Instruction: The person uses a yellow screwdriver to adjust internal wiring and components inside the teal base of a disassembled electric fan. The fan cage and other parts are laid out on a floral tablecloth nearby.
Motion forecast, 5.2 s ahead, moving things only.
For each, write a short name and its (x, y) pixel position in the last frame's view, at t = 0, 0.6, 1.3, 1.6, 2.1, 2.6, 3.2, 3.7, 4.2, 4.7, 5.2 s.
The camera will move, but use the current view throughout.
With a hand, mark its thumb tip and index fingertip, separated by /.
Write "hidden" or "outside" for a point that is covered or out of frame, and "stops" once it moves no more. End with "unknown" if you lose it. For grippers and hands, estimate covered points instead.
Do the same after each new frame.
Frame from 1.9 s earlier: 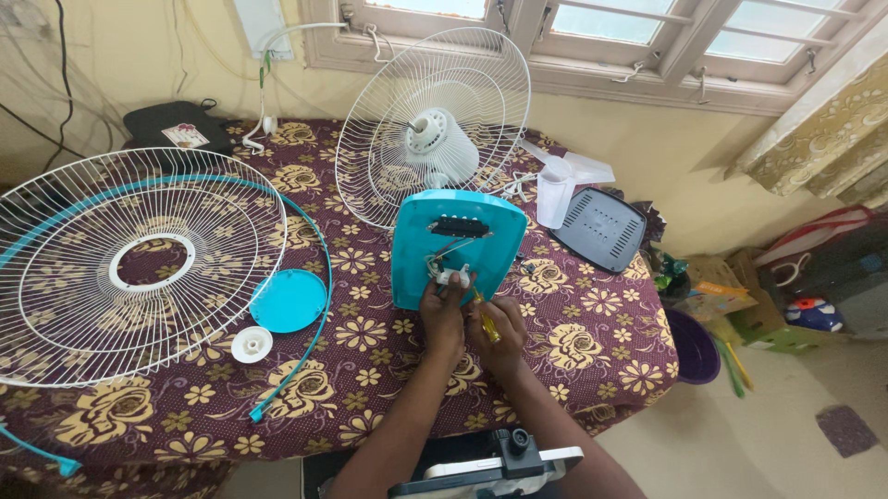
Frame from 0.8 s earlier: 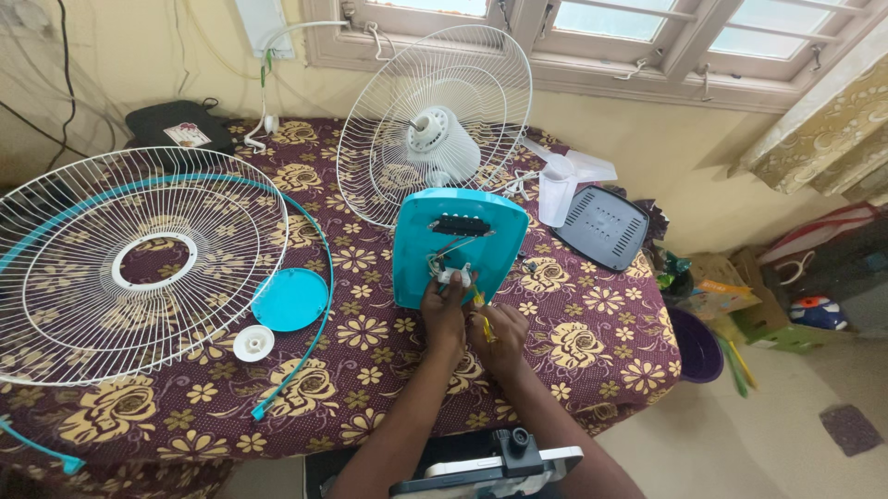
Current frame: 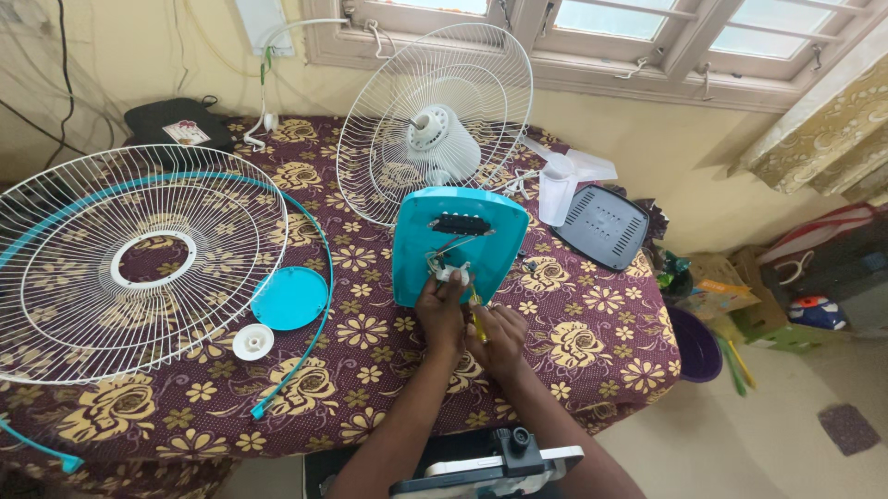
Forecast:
right hand: (470, 321)/(475, 302) (461, 317)/(476, 305) (473, 317)/(482, 318) (466, 320)/(476, 320) (456, 328)/(482, 325) (464, 320)/(471, 315) (476, 335)/(469, 311) (471, 337)/(467, 312) (457, 340)/(467, 314) (446, 345)/(471, 323) (453, 333)/(469, 314)

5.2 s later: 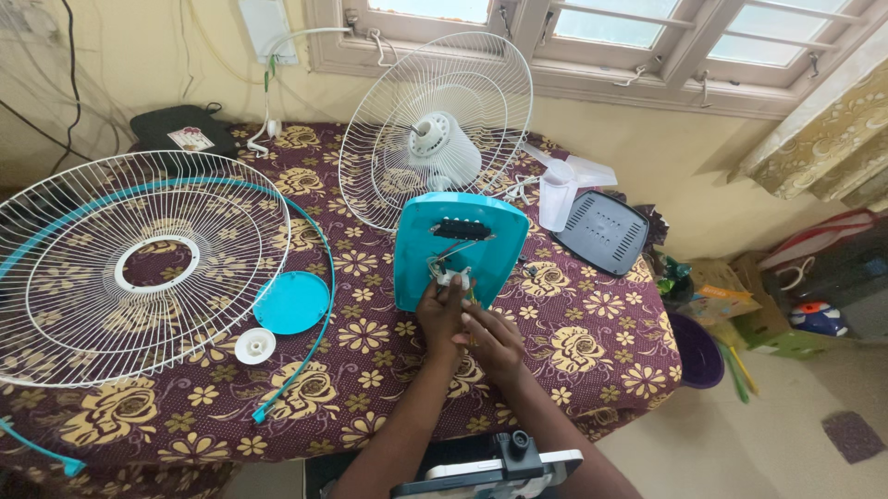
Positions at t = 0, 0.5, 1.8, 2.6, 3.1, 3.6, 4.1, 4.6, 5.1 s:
right hand: (452, 336)/(468, 317) (472, 339)/(467, 315) (454, 341)/(480, 335) (450, 341)/(474, 337) (462, 331)/(469, 320) (448, 340)/(468, 333) (445, 339)/(470, 331) (454, 334)/(472, 325) (475, 338)/(474, 319)

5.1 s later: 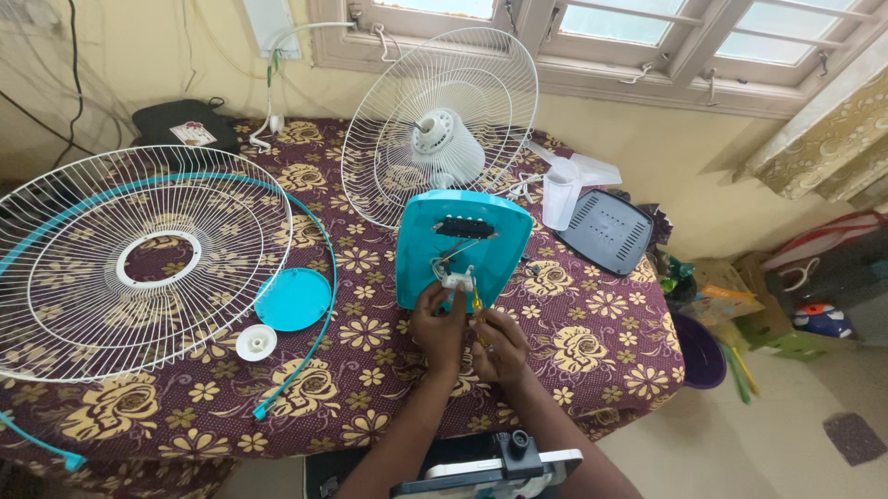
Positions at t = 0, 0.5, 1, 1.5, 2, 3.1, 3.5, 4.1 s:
yellow screwdriver: (477, 306) (474, 304) (473, 306) (471, 312) (472, 324) (473, 326) stops
left hand: (462, 286)/(447, 279) (476, 303)/(458, 277) (478, 285)/(462, 271) (484, 294)/(471, 287) (478, 309)/(483, 295) (480, 315)/(483, 299) (477, 317)/(486, 298) (483, 321)/(491, 304)
right hand: (477, 339)/(475, 319) (472, 336)/(474, 315) (465, 335)/(470, 324) (453, 342)/(481, 339) (465, 349)/(478, 326) (470, 340)/(479, 323) (475, 337)/(483, 332) (465, 345)/(487, 334)

